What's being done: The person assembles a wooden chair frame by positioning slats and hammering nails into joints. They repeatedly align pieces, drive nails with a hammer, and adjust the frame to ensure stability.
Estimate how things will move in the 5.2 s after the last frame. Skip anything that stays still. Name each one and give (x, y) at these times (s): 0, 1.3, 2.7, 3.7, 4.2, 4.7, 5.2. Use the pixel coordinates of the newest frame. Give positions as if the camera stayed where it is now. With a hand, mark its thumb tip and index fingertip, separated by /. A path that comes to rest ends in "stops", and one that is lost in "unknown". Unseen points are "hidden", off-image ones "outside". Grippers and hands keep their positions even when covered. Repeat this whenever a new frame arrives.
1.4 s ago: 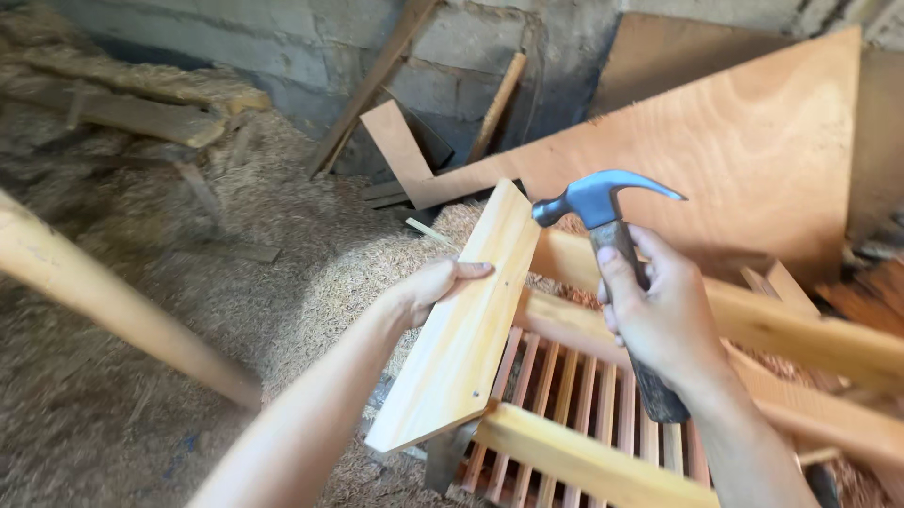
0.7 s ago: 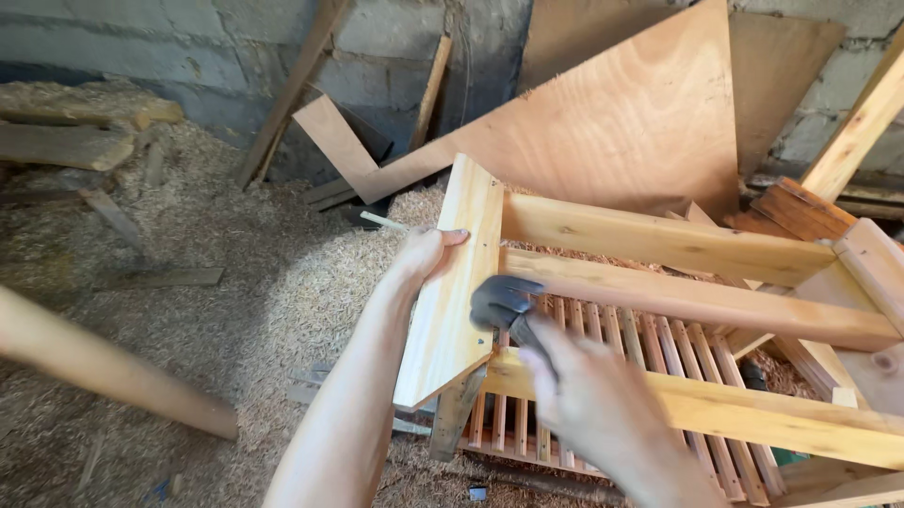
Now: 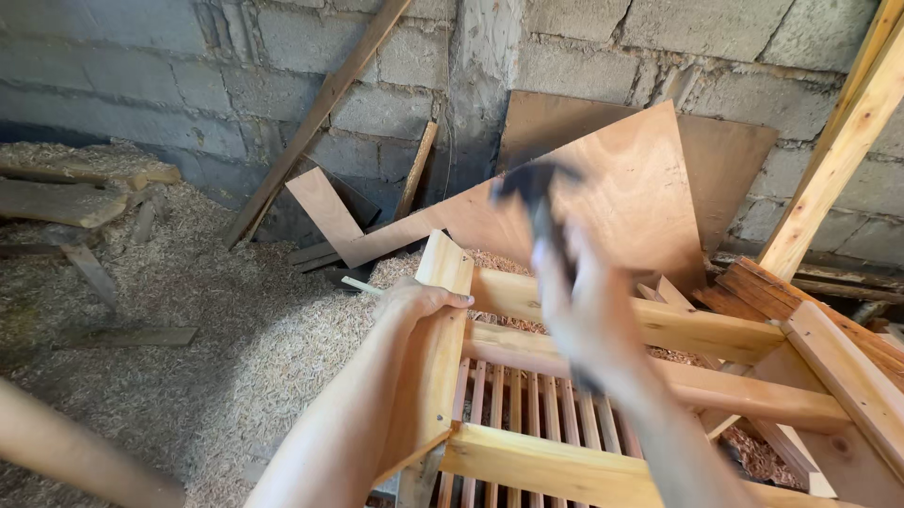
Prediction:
claw hammer: (548, 247) (524, 256) (493, 439) outside outside outside outside
left hand: (490, 348)/(457, 273) (463, 296)/(457, 310) (443, 305)/(461, 317) (803, 450)/(780, 445) (869, 394)/(841, 385) outside/(878, 447) outside/(874, 447)
right hand: (546, 257)/(546, 245) (517, 257)/(524, 262) (493, 466)/(493, 434) outside outside outside outside

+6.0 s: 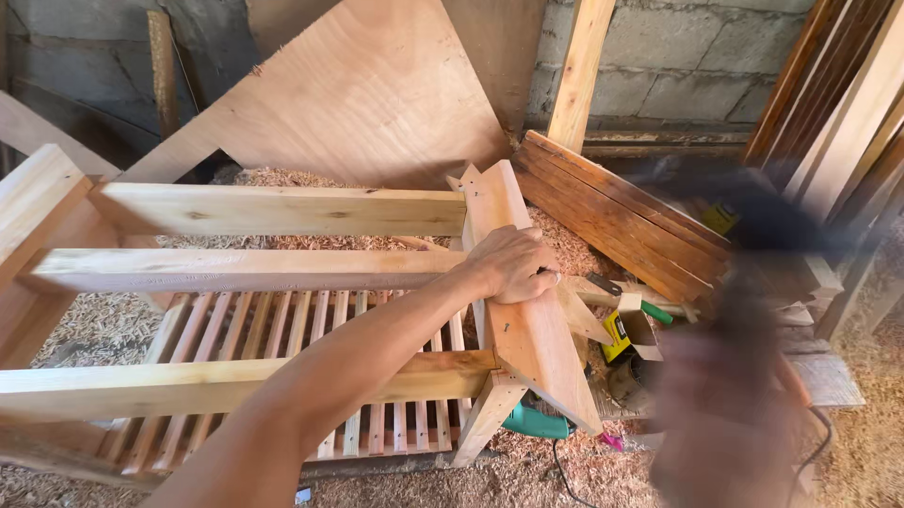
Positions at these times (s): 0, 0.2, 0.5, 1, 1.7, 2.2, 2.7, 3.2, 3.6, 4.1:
claw hammer: (742, 303) (591, 332) (561, 364) (578, 341) (575, 190) (566, 106) (503, 182) (514, 162) (601, 166) (544, 252)
left hand: (550, 280)/(543, 282) (553, 277)/(546, 274) (555, 285)/(541, 283) (556, 289)/(549, 283) (561, 274)/(526, 278) (540, 280)/(512, 281) (535, 282)/(507, 278) (545, 281)/(519, 279) (533, 219)/(533, 226) (534, 202)/(525, 205)
right hand: (671, 331)/(656, 340) (586, 355)/(606, 309) (565, 365)/(586, 327) (581, 368)/(590, 333) (568, 192)/(575, 188) (558, 106)/(556, 108) (495, 167)/(501, 147) (513, 167)/(516, 144) (595, 172)/(600, 186) (531, 254)/(545, 243)

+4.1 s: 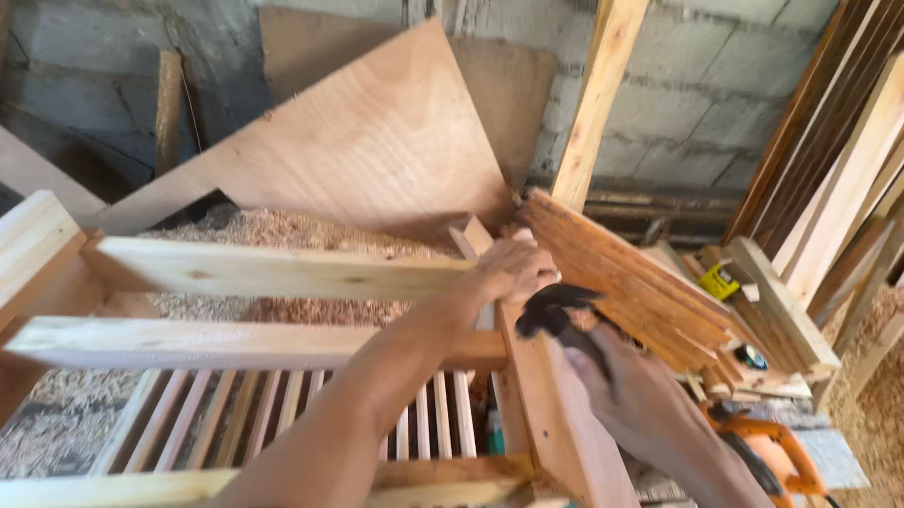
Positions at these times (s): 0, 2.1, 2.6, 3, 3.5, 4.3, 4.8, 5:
claw hammer: (582, 346) hidden outside outside (709, 494) (633, 482) hidden hidden
long pale plank with mitered ends: (476, 240) (476, 240) (476, 240) (476, 240) (476, 240) (476, 240) (548, 313) (527, 315)
left hand: (555, 275)/(543, 276) (449, 323)/(442, 322) (551, 411)/(557, 403) (628, 465)/(642, 475) (618, 456)/(627, 466) (626, 452)/(626, 443) (585, 439)/(580, 420) (561, 437)/(555, 421)

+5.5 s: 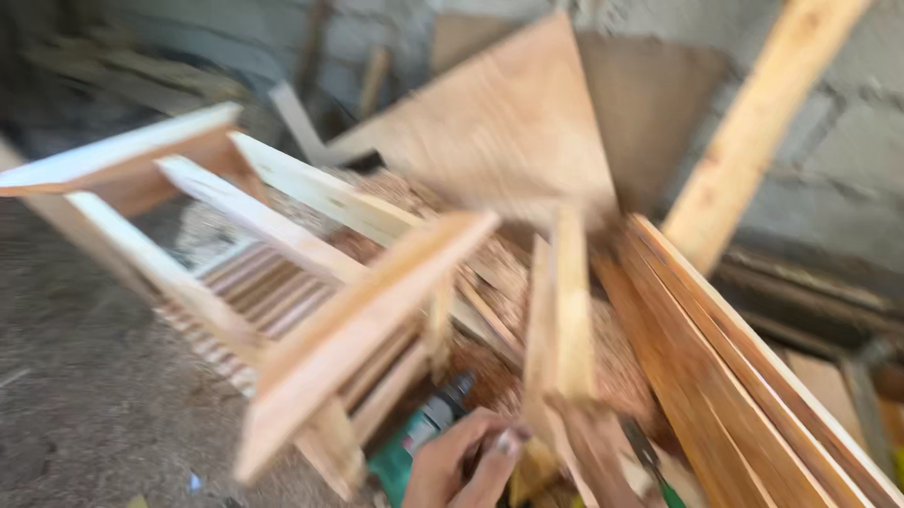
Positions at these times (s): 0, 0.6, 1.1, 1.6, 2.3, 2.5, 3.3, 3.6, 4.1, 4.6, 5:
long pale plank with mitered ends: (568, 317) (462, 173) (421, 187) (435, 196) (425, 198) (428, 202) (380, 186) stops
left hand: (505, 439)/(516, 437) (372, 134)/(385, 156) (360, 155)/(351, 175) (386, 163)/(389, 159) (384, 165)/(387, 160) (388, 168)/(389, 163) (375, 163)/(376, 158) stops
right hand: (552, 395)/(566, 403) (496, 313)/(546, 253) (390, 220)/(435, 184) (440, 239)/(478, 189) (423, 231)/(477, 193) (413, 225)/(465, 187) (372, 204)/(434, 175) (373, 208)/(435, 178) (373, 207)/(430, 174) (369, 201)/(423, 176) (366, 202)/(421, 174)

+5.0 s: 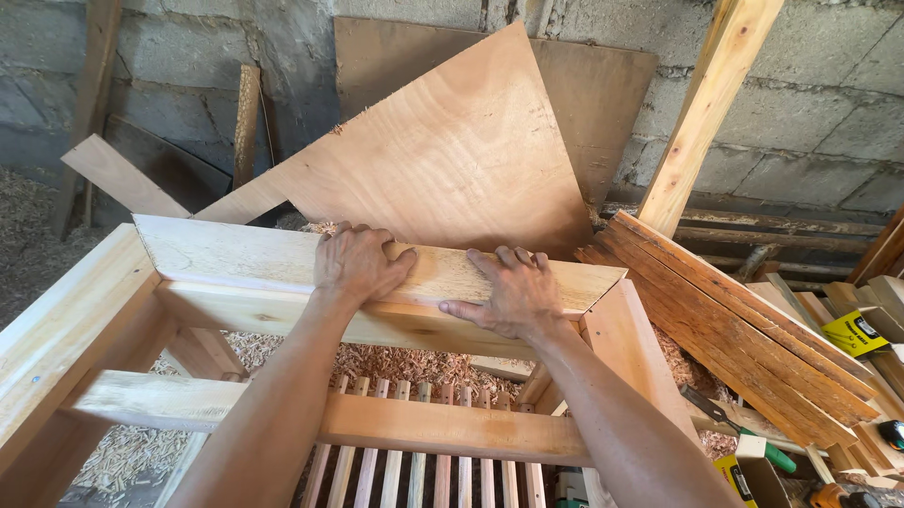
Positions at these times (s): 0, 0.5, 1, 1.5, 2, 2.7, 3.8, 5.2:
long pale plank with mitered ends: (381, 268) (379, 264) (381, 266) (405, 273) (432, 266) (435, 267) (418, 268) (427, 269)
right hand: (440, 314)/(472, 250) (435, 310)/(467, 249) (438, 312)/(470, 250) (444, 310)/(475, 248) (463, 303)/(485, 243) (473, 300)/(491, 242) (452, 308)/(468, 247) (453, 303)/(467, 243)

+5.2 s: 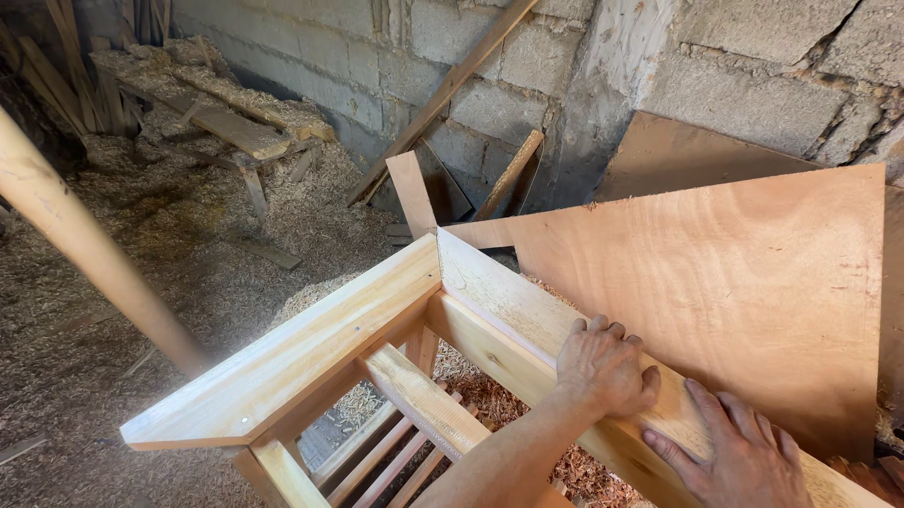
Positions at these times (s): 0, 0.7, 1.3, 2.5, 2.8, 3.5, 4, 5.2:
long pale plank with mitered ends: (643, 388) (643, 391) (643, 392) (656, 403) (655, 400) (584, 361) (566, 353) (584, 366)
left hand: (649, 372)/(624, 356) (646, 373)/(622, 357) (642, 371)/(621, 355) (640, 369)/(618, 352) (640, 369)/(618, 351) (623, 363)/(604, 343) (616, 362)/(600, 338) (624, 366)/(605, 346)
right hand: (656, 438)/(698, 383) (652, 436)/(696, 383) (650, 436)/(692, 381) (643, 438)/(689, 376) (641, 437)/(686, 375) (610, 433)/(667, 378) (604, 433)/(659, 379) (609, 440)/(665, 382)

